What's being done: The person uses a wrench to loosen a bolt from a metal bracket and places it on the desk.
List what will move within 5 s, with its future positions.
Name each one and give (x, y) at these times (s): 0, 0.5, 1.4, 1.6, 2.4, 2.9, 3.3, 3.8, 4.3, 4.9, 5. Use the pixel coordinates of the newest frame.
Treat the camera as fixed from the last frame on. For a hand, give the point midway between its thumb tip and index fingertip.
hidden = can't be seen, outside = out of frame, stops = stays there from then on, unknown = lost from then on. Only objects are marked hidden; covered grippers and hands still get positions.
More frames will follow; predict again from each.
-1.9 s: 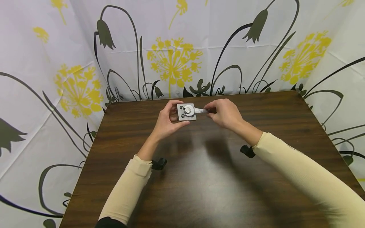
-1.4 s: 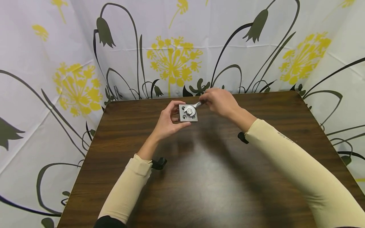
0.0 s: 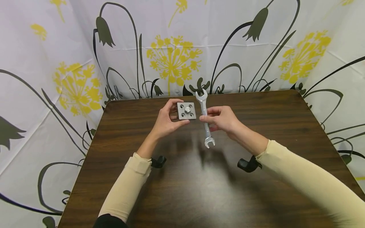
silver open-ended wrench: (205, 119) (185, 133) (194, 132) (199, 128) (208, 108) (203, 98) (202, 94) (208, 110) (188, 131) (180, 132) (181, 132)
right hand: (193, 117) (176, 127) (180, 126) (184, 127) (195, 109) (194, 101) (192, 97) (196, 112) (178, 125) (170, 126) (172, 126)

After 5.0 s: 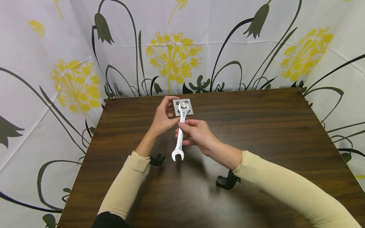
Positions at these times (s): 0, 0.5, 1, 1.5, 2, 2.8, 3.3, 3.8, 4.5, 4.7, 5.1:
silver open-ended wrench: (181, 130) (195, 129) (207, 116) (206, 101) (216, 108) (220, 140) (222, 142) stops
right hand: (171, 124) (182, 125) (192, 115) (193, 104) (203, 110) (212, 135) (214, 137) (215, 139) (211, 127) (201, 115) (181, 108)

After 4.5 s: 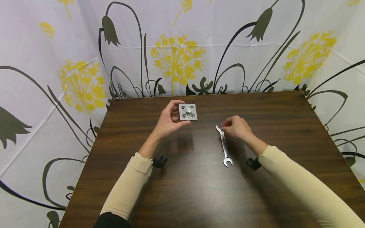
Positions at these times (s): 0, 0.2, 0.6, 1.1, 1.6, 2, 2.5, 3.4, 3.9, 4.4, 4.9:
right hand: (213, 128) (204, 116) (184, 108) (180, 110) stops

